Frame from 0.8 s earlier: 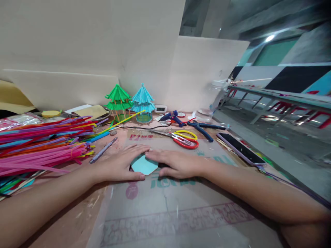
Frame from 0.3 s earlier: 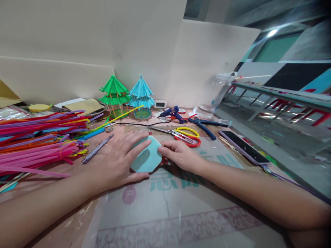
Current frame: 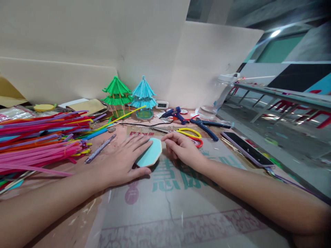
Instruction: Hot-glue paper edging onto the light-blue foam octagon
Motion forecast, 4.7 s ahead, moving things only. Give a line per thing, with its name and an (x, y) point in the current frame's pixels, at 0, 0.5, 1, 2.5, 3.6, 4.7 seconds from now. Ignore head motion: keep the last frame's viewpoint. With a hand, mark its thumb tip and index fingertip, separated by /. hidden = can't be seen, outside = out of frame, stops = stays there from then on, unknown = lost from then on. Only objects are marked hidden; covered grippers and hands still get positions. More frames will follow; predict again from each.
light-blue foam octagon: (149, 152) (147, 152) (151, 155) (145, 145) (152, 143) (156, 137)
left hand: (150, 172)/(153, 142) (147, 165)/(148, 135) (145, 158)/(151, 139) (137, 142)/(144, 131) (141, 149)/(145, 135) (137, 145)/(143, 136)
right hand: (165, 140)/(162, 142) (171, 133)/(167, 129) (161, 156)/(151, 154) (166, 140)/(162, 136) (159, 155)/(150, 144) (104, 201)/(76, 212)

